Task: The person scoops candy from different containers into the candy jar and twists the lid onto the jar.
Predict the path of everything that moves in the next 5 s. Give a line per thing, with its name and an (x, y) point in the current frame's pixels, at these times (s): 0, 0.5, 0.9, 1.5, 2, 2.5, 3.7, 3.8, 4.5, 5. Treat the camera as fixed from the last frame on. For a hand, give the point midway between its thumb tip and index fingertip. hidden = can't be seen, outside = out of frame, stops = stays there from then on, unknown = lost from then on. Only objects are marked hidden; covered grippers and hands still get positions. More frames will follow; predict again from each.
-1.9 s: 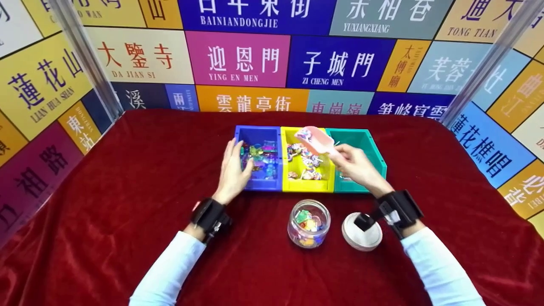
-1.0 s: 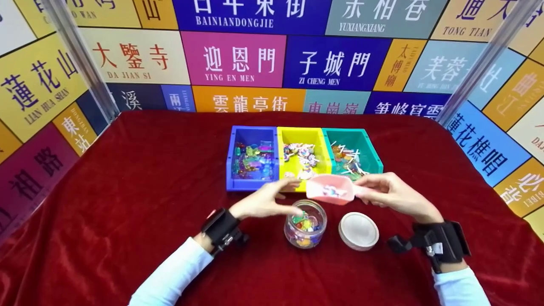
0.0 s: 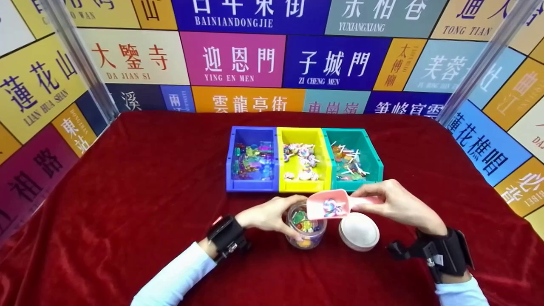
pink plastic scoop: (335, 204) (336, 205) (337, 203) (337, 204) (345, 178) (366, 164) (359, 154) (357, 155) (363, 164) (357, 164)
left hand: (311, 215) (311, 216) (311, 216) (311, 216) (302, 196) (256, 156) (236, 156) stops
right hand: (356, 201) (356, 202) (357, 202) (359, 202) (367, 180) (384, 164) (371, 158) (371, 159) stops

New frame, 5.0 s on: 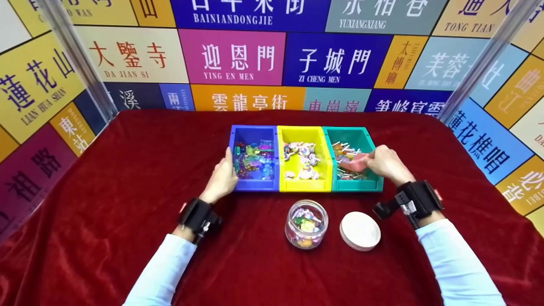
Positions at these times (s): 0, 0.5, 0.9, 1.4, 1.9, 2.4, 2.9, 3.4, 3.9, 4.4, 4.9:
pink plastic scoop: (358, 162) (353, 161) (354, 162) (357, 161) (357, 155) (355, 157) (349, 158) (354, 158) (354, 156) (349, 157) (348, 155)

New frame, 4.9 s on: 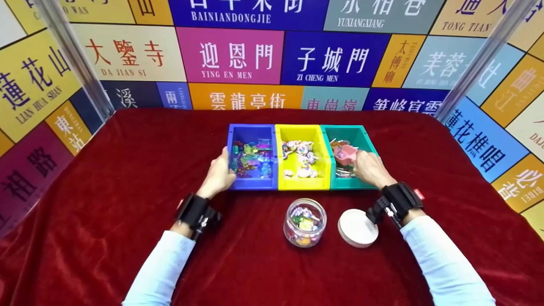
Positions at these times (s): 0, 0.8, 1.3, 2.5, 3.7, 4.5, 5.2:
pink plastic scoop: (346, 154) (346, 153) (345, 153) (349, 151) (340, 174) (334, 203) (331, 206)
left hand: (233, 156) (233, 156) (234, 155) (238, 150) (299, 184) (308, 214) (308, 214)
right hand: (362, 161) (358, 159) (359, 160) (364, 159) (362, 177) (357, 199) (356, 200)

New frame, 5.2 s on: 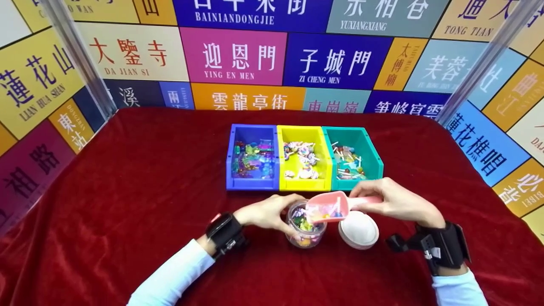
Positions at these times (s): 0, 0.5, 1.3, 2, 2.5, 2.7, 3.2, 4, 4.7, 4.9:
pink plastic scoop: (332, 207) (334, 207) (332, 202) (325, 167) (318, 165) (316, 158) (315, 150) (306, 146) (304, 150) (305, 153)
left hand: (309, 214) (309, 216) (308, 215) (264, 155) (238, 147) stops
right hand: (357, 202) (359, 202) (357, 200) (345, 165) (334, 159) (333, 155) (322, 146) (320, 148) (320, 155) (319, 156)

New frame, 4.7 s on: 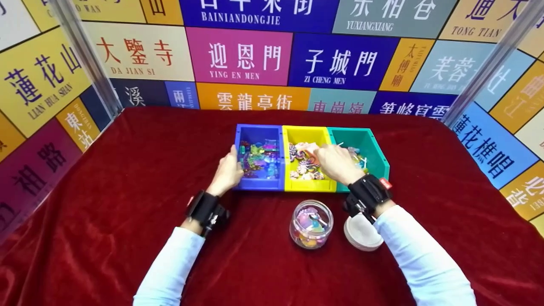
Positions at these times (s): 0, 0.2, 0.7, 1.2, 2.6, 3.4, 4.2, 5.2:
pink plastic scoop: (309, 150) (310, 154) (316, 157) (316, 167) (315, 170) (304, 161) (304, 156) (306, 154)
right hand: (326, 155) (325, 156) (328, 144) (333, 151) (333, 161) (322, 166) (313, 155) (321, 161)

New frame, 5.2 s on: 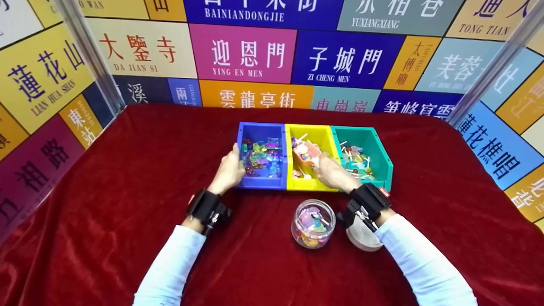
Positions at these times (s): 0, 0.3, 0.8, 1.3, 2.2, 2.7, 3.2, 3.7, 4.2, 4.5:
pink plastic scoop: (309, 153) (309, 153) (314, 153) (322, 150) (343, 187) (340, 204) (340, 206) (344, 205) (342, 197) (336, 193)
right hand: (324, 161) (324, 161) (330, 161) (342, 160) (367, 186) (365, 199) (361, 203) (363, 201) (364, 194) (359, 190)

